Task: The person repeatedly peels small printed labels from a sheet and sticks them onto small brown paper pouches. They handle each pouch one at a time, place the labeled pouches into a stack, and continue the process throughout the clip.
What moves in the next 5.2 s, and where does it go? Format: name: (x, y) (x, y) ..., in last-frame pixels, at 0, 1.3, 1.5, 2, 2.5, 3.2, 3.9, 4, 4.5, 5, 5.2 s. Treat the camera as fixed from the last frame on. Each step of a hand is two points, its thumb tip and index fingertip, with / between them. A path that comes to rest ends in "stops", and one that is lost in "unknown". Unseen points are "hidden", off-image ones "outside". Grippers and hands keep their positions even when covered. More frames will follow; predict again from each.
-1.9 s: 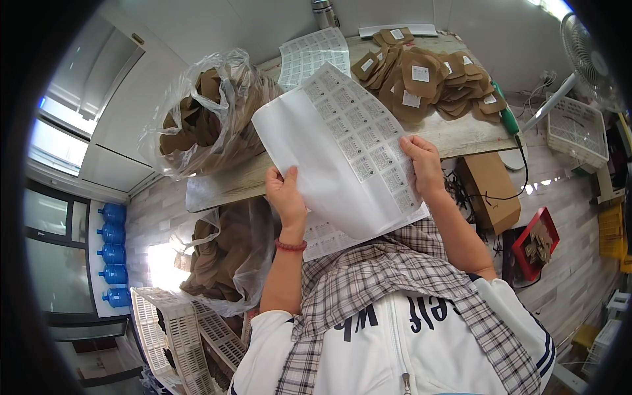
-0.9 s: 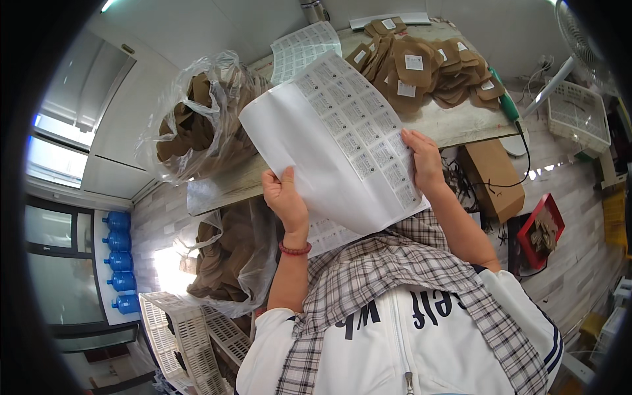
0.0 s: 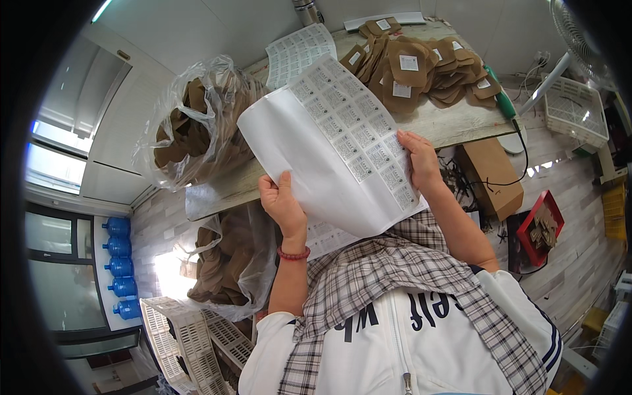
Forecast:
curled white label sheet: (330, 149) (332, 153) (332, 150) (334, 145) (336, 143) (327, 129) (306, 145) (305, 145) (308, 146) (310, 144) (312, 150)
left hand: (283, 171)/(282, 174) (288, 170)/(286, 171) (290, 172)/(287, 171) (303, 179)/(296, 167) (308, 180)/(298, 170) (297, 169)/(288, 165) (284, 162)/(273, 158) (286, 162)/(274, 157) (289, 163)/(277, 158) (289, 163)/(280, 160) (290, 169)/(281, 165)
right hand: (400, 133)/(390, 137) (395, 127)/(389, 136) (394, 120)/(389, 131) (391, 107)/(388, 119) (393, 94)/(394, 105) (362, 77)/(370, 86) (402, 20)/(401, 21) (399, 20)/(398, 22) (393, 18)/(395, 22) outside/(408, 0) (412, 11)/(411, 11)

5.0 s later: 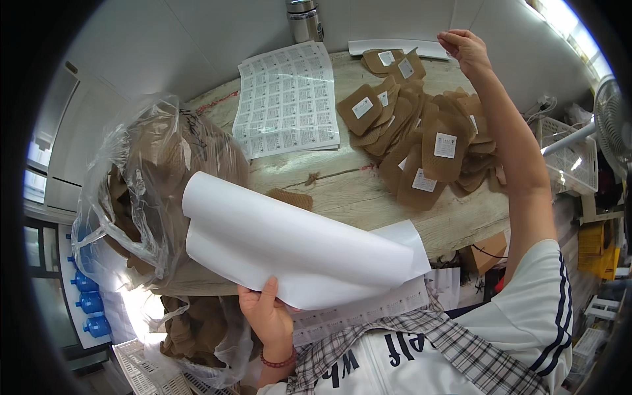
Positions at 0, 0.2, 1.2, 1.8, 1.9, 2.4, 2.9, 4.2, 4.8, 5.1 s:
curled white label sheet: (294, 245) (297, 261) (296, 280) (263, 339) (255, 347) (235, 359) (288, 348) (303, 120) (299, 99) (299, 99)
creased white label sheet: (380, 296) (380, 296) (380, 296) (380, 296) (380, 296) (380, 296) (380, 296) (380, 296) (380, 296) (356, 305)
brown pouch with label: (408, 67) (413, 64) (443, 46) (468, 141) (467, 143) (470, 164) stops
left hand: (268, 275)/(254, 265) (269, 283)/(257, 272) (276, 301)/(258, 288) (248, 342)/(233, 332) (243, 349)/(228, 339) (232, 358)/(220, 350) (283, 344)/(268, 330) (280, 142)/(278, 136) (294, 174)/(294, 164) (334, 286)/(333, 271)
right hand: (442, 30)/(444, 30) (449, 50)/(446, 47) (461, 46)/(455, 38) (475, 155)/(479, 141) (471, 160)/(478, 145) (415, 220)/(416, 206) (362, 329)/(364, 298) (434, 262)/(434, 253) (436, 260)/(435, 252) (440, 251)/(438, 243)

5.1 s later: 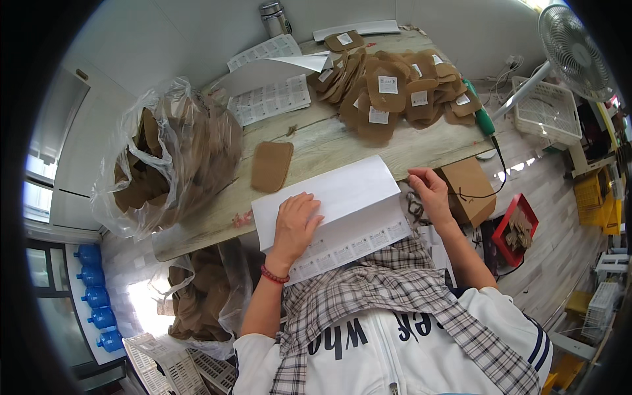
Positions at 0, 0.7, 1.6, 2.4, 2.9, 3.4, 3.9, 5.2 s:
creased white label sheet: (334, 217) (328, 214) (326, 214) (326, 216) (327, 216) (340, 234) (338, 237) (346, 238)
brown textured pouch: (272, 166) (272, 166) (272, 166) (272, 166) (272, 166) (272, 166) (273, 162) (300, 186)
left hand: (318, 216)/(315, 202) (326, 235)/(323, 215) (328, 240)/(323, 227) (324, 233)/(322, 211) (318, 232)/(319, 211) (297, 257)/(290, 241) (269, 188)/(264, 174) (267, 146)/(265, 147)
right hand: (411, 178)/(409, 173) (413, 63)/(410, 60) (346, 46)/(345, 44) (387, 25)/(381, 20) (391, 209)/(397, 196) (409, 220)/(413, 218) (355, 240)/(345, 226) (351, 240)/(349, 236)

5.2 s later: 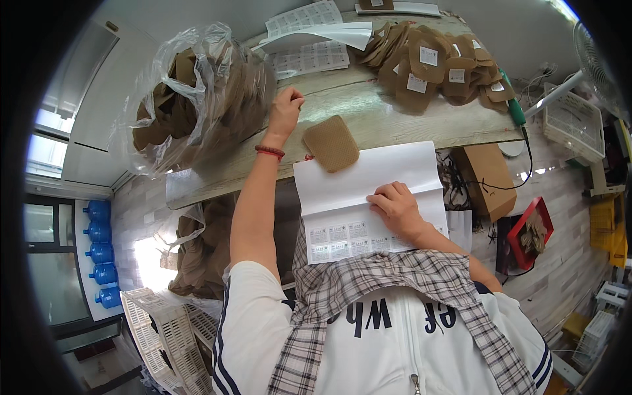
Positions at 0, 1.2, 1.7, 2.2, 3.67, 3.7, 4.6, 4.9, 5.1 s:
creased white label sheet: (369, 202) (372, 204) (379, 220) (379, 239) (371, 223) stops
left hand: (299, 102)/(298, 102) (316, 232)/(317, 224) (316, 250)/(312, 227) (302, 237)/(300, 240) (333, 201)/(333, 195) (333, 199)/(332, 195) (332, 195)/(329, 196) stops
right hand: (375, 206)/(373, 200) (438, 205)/(445, 194) (451, 217)/(451, 198) (450, 198)/(454, 199) (349, 200)/(355, 190) (349, 199)/(354, 190) (353, 190)/(353, 186) (354, 193)/(354, 191) (355, 198)/(355, 197)

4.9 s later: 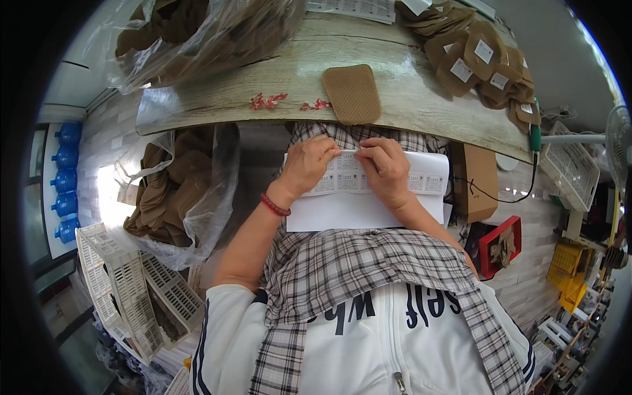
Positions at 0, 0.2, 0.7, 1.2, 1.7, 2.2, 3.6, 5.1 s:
creased white label sheet: (365, 190) (364, 190) (369, 182) (369, 182) (369, 182) (369, 182) (369, 182) (385, 193)
brown textured pouch: (352, 94) (352, 94) (351, 93) (354, 96) (353, 97) (353, 100) (351, 99) (450, 113)
small white printed label: (348, 156) (345, 157) (387, 102) (357, 97) (358, 100) (356, 100) (353, 99) (451, 111)
left hand: (336, 151)/(332, 152) (332, 148)/(327, 150) (339, 138)/(337, 139) (342, 134)/(342, 133) (342, 135)/(342, 132) (341, 134)/(341, 133) (341, 136)/(337, 139) (339, 162)/(341, 159)
right hand: (362, 156)/(363, 154) (361, 162)/(363, 162) (399, 93)/(401, 94) (366, 85)/(369, 86) (365, 87)/(367, 85) (364, 87)/(367, 86) (367, 80)/(373, 77) (357, 163)/(358, 158)

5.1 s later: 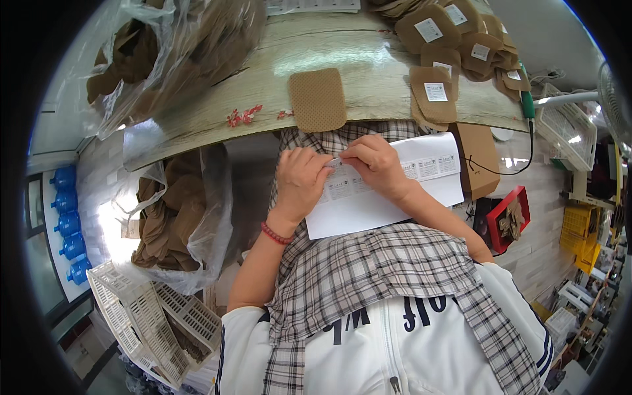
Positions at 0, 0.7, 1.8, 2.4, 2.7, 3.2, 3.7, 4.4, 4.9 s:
creased white label sheet: (380, 188) (368, 192) (372, 200) (370, 199) (369, 194) (358, 188) stops
small white printed label: hidden (327, 170) (329, 183) (322, 180) (323, 180) (345, 96) (326, 100) stops
left hand: (326, 165)/(328, 161) (319, 171)/(317, 161) (319, 176)/(321, 173) (316, 170)/(314, 171) (308, 174)/(307, 178) (312, 150)/(310, 150) (317, 145)/(314, 144) stops
right hand: (345, 162)/(344, 157) (338, 161)/(344, 160) (340, 174)/(342, 173) (339, 174)/(334, 170) (340, 177)/(341, 175) (360, 91)/(360, 94) (337, 91)/(339, 92) (336, 94)/(339, 93) (335, 95)/(335, 86)

